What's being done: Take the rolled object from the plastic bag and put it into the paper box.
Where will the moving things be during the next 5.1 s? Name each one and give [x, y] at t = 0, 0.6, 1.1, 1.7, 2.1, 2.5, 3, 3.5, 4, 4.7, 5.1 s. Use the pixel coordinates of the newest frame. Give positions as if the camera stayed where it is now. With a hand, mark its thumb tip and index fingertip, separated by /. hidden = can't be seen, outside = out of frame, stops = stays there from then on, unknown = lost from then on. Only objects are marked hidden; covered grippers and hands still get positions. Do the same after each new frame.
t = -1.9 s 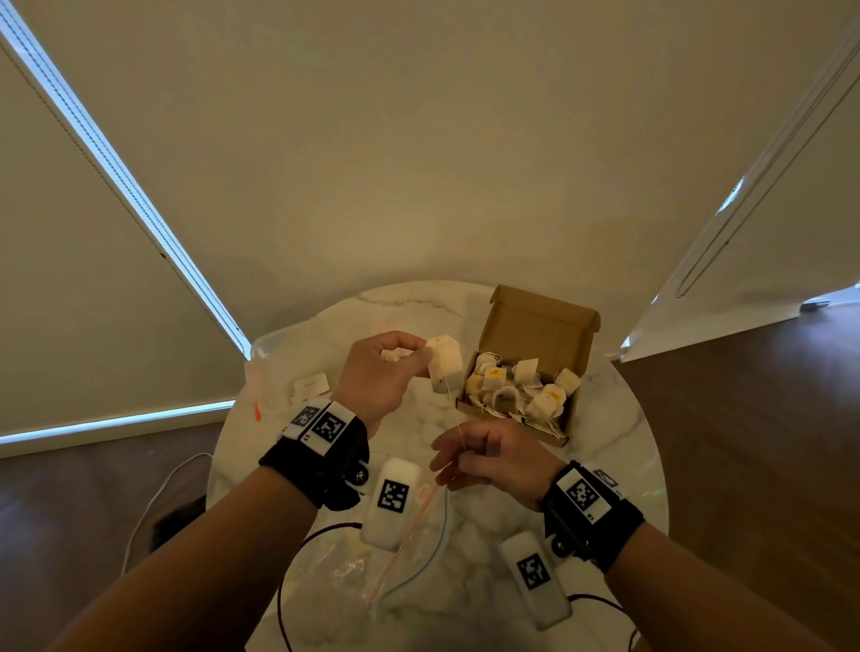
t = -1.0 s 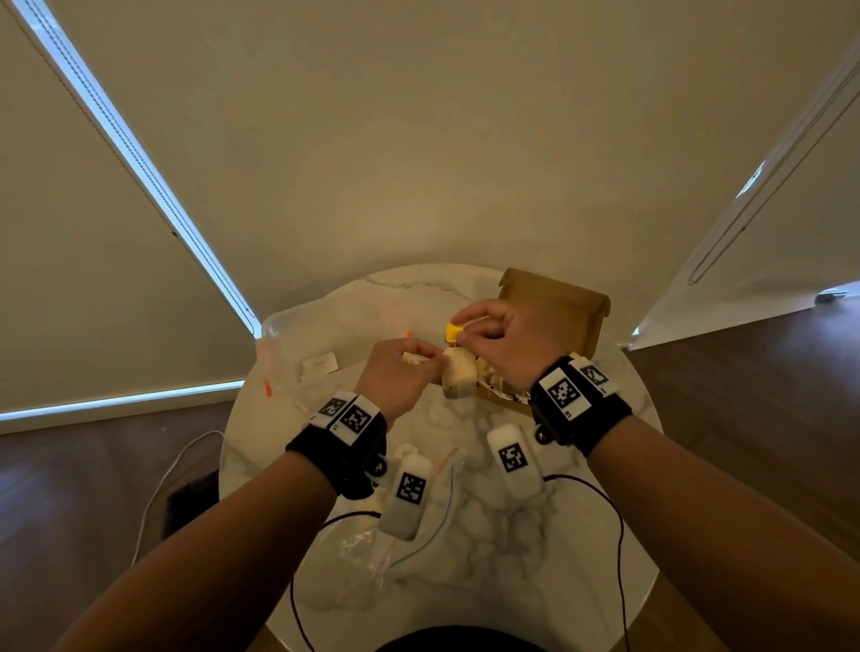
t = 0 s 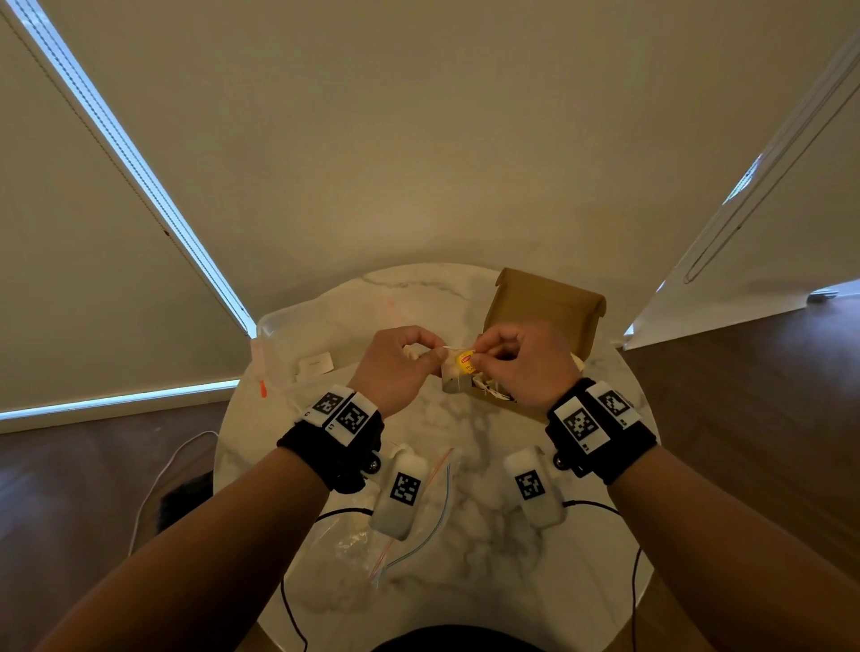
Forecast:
clear zip plastic bag: [384, 538] [384, 538] [384, 538] [384, 538] [384, 538] [384, 538] [384, 538] [393, 479] [382, 480] [406, 457] [406, 455]
white tea bag with yellow tag: [456, 371] [459, 360] [477, 370] [474, 365] [467, 377] [546, 340] [548, 361] [557, 353] stops
small rolled tea bag: [414, 352] [415, 354] [409, 383] [435, 372] [455, 377] [546, 340] [551, 364] [572, 365] stops
brownish tea bag with red-printed tag: hidden hidden hidden hidden hidden hidden hidden [422, 469] [432, 464] [429, 447] hidden
rolled tea bag with yellow tag: hidden hidden hidden hidden hidden hidden hidden hidden [390, 517] [421, 504] [420, 506]
left hand: [443, 346]/[444, 351] [448, 347]/[450, 351] [404, 363]/[438, 367] [440, 373]/[438, 369] [459, 370]/[454, 362] [432, 370]/[436, 361] [423, 451]/[429, 447] [381, 510]/[397, 482] [319, 515]/[332, 504] [338, 442]/[350, 422] [341, 446]/[350, 429]
right hand: [471, 357]/[473, 354] [468, 350]/[472, 346] [484, 364]/[487, 364] [477, 360]/[485, 363] [473, 363]/[469, 361] [553, 335]/[555, 331] [546, 365]/[545, 354] [424, 509]/[413, 496] [447, 459]/[448, 481] [453, 449]/[454, 456] [456, 454]/[455, 467]

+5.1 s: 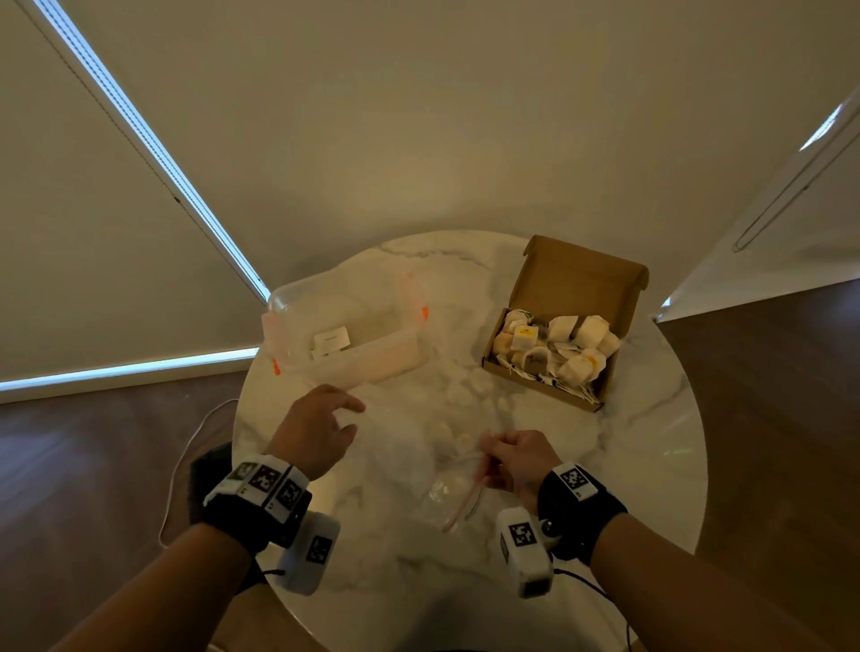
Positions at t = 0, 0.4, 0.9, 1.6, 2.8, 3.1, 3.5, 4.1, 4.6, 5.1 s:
clear zip plastic bag: [423, 454] [400, 433] [391, 417] [428, 415] [460, 492] stops
brownish tea bag with red-printed tag: hidden hidden hidden hidden [480, 425] [467, 408] [463, 383] [458, 370] [476, 365] [484, 362]
white tea bag with green tag: hidden hidden hidden hidden [487, 392] [487, 379] [488, 375] [541, 387] hidden hidden
rolled tea bag with yellow tag: [439, 493] hidden hidden hidden [517, 390] [511, 378] [517, 375] [527, 392] [526, 371] [529, 376]
left hand: [357, 429]/[366, 412] [430, 464]/[442, 466] [425, 450]/[446, 445] [402, 417]/[409, 407] [481, 397]/[467, 383] [490, 424]/[479, 393] [457, 376]/[472, 375] [455, 363]/[466, 359] [471, 358]/[487, 350] [457, 355]/[462, 351]
right hand: [479, 440]/[478, 454] [469, 432]/[460, 443] [451, 451]/[440, 446] [466, 467]/[460, 451] [508, 398]/[491, 383] [501, 384]/[484, 368] [507, 382]/[489, 369] [535, 380]/[525, 372] [479, 365]/[488, 379] [488, 369]/[492, 371]

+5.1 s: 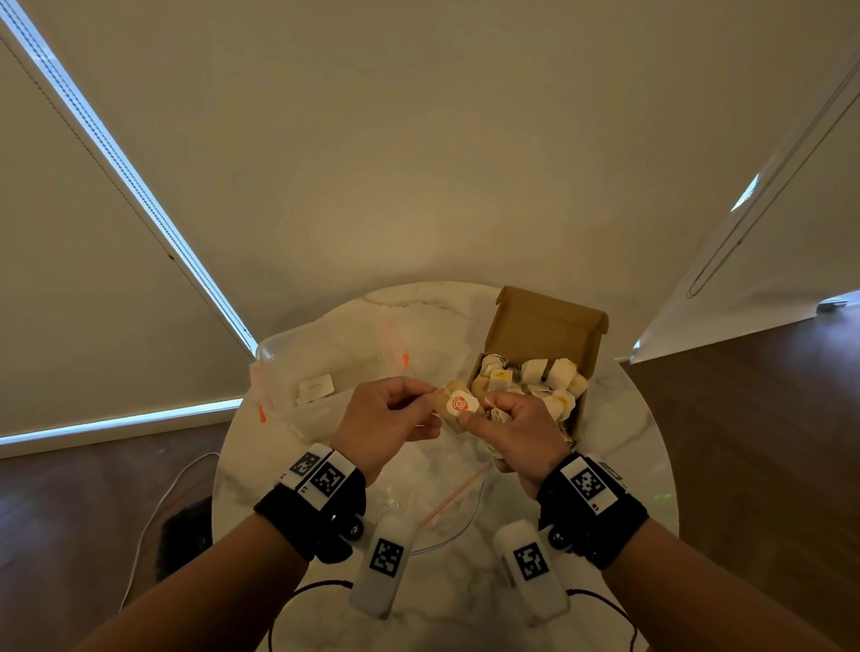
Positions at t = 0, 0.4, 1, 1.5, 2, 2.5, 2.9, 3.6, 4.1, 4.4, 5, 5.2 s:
brownish tea bag with red-printed tag: [457, 403] [457, 401] [427, 426] hidden hidden hidden [431, 416] [428, 374] [420, 370] [425, 368] [427, 412] [429, 428]
white tea bag with green tag: hidden hidden [493, 431] [480, 427] [452, 415] [459, 407] [460, 403] [458, 356] [448, 348] [455, 345] [461, 393] [464, 412]
rolled tea bag with yellow tag: [499, 415] [498, 415] [478, 424] [488, 429] [519, 405] [506, 402] hidden hidden hidden hidden hidden hidden
left hand: [433, 398]/[437, 394] [448, 382]/[449, 383] [425, 402]/[433, 407] [473, 423]/[467, 418] [445, 409]/[439, 412] [444, 400]/[445, 395] [444, 391]/[448, 389] [441, 343]/[446, 345] [430, 338]/[435, 343] [433, 336]/[438, 341] [441, 381]/[446, 387] [447, 397]/[453, 404]
right hand: [461, 410]/[466, 413] [461, 406]/[463, 413] [486, 403]/[464, 410] [478, 403]/[468, 410] [481, 390]/[477, 401] [470, 396]/[466, 409] [474, 389]/[480, 411] [439, 431]/[434, 418] [449, 443]/[454, 438] [461, 430]/[455, 428] [471, 373]/[473, 373] [467, 359]/[467, 355]

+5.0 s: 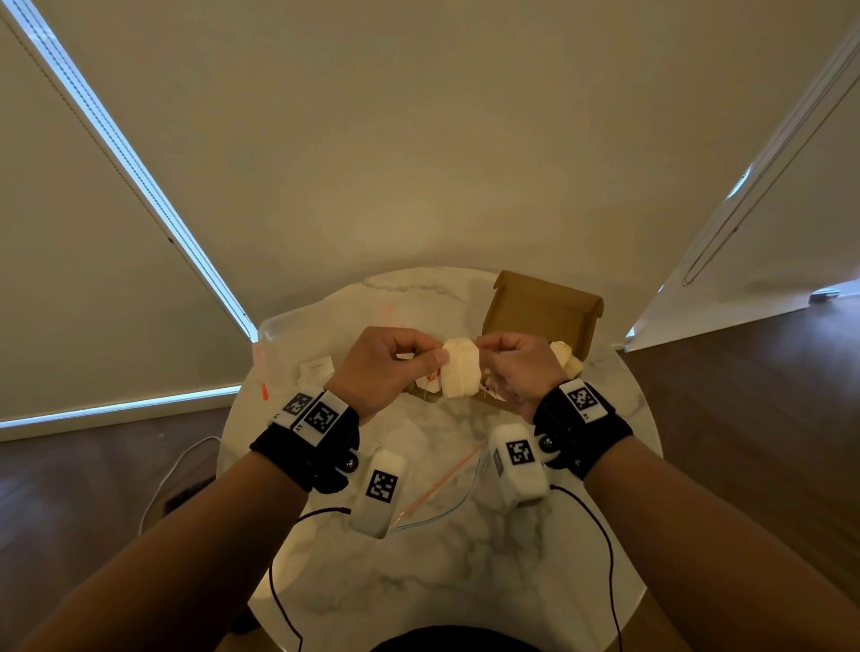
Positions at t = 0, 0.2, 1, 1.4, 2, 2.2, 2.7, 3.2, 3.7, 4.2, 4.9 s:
brownish tea bag with red-printed tag: [427, 384] [429, 399] [429, 387] [428, 388] [429, 373] [432, 359] [434, 356] [401, 361] [402, 361] [432, 367] [442, 366]
white tea bag with green tag: [460, 367] [463, 385] [460, 373] [459, 374] [458, 369] [456, 374] [447, 371] [412, 368] [413, 367] [439, 371] [446, 365]
rolled tea bag with yellow tag: hidden hidden hidden hidden hidden hidden hidden [479, 381] [481, 378] [458, 377] [459, 365]
left hand: [441, 355]/[446, 360] [447, 370]/[452, 377] [442, 356]/[447, 361] [441, 356]/[445, 360] [435, 350]/[450, 344] [433, 350]/[440, 319] [444, 361]/[442, 346] [411, 363]/[405, 338] [411, 362]/[405, 339] [442, 365]/[441, 354] [458, 390]/[454, 372]
right hand: [470, 349]/[472, 350] [466, 335]/[466, 331] [470, 364]/[482, 343] [467, 358]/[477, 340] [472, 348]/[481, 350] [467, 355]/[473, 356] [462, 335]/[471, 354] [471, 393]/[449, 363] [484, 373]/[463, 368] [456, 366]/[453, 358] [459, 354]/[459, 345]

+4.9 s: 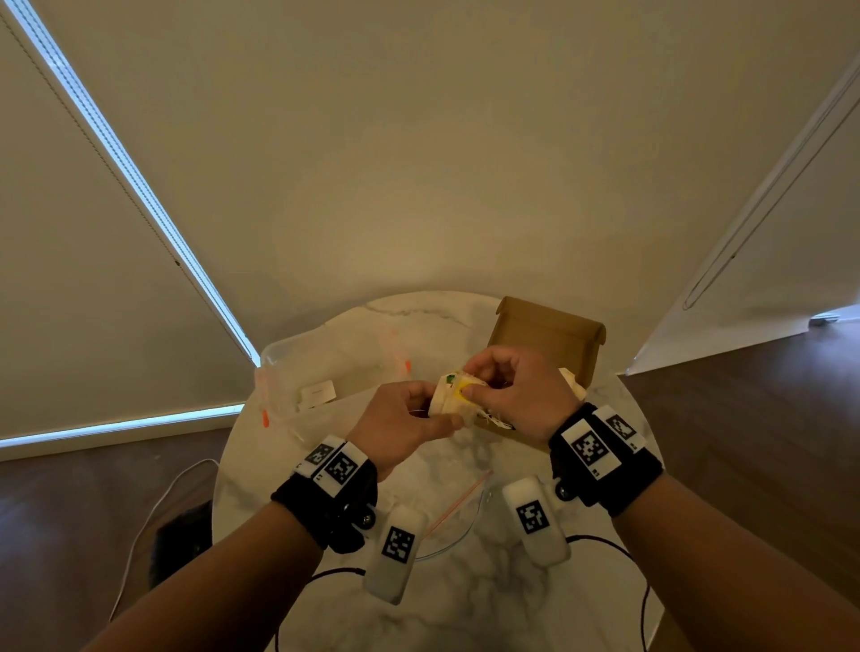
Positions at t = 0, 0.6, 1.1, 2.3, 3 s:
clear zip plastic bag: [433, 500] [433, 500] [433, 500] [375, 472] [324, 469]
brownish tea bag with red-printed tag: [446, 398] [550, 371] [531, 398] stops
white tea bag with green tag: [450, 397] [550, 371] [531, 398] stops
rolled tea bag with yellow tag: [464, 397] [551, 370] [532, 396] stops
left hand: [462, 422]/[458, 403] [424, 431]/[429, 428] [398, 442]/[397, 434] [380, 491]/[388, 477] [333, 462]/[341, 454]
right hand: [463, 386]/[464, 377] [559, 364]/[561, 357] [539, 366]/[542, 357] [388, 477]/[389, 435] [496, 510]/[481, 500]

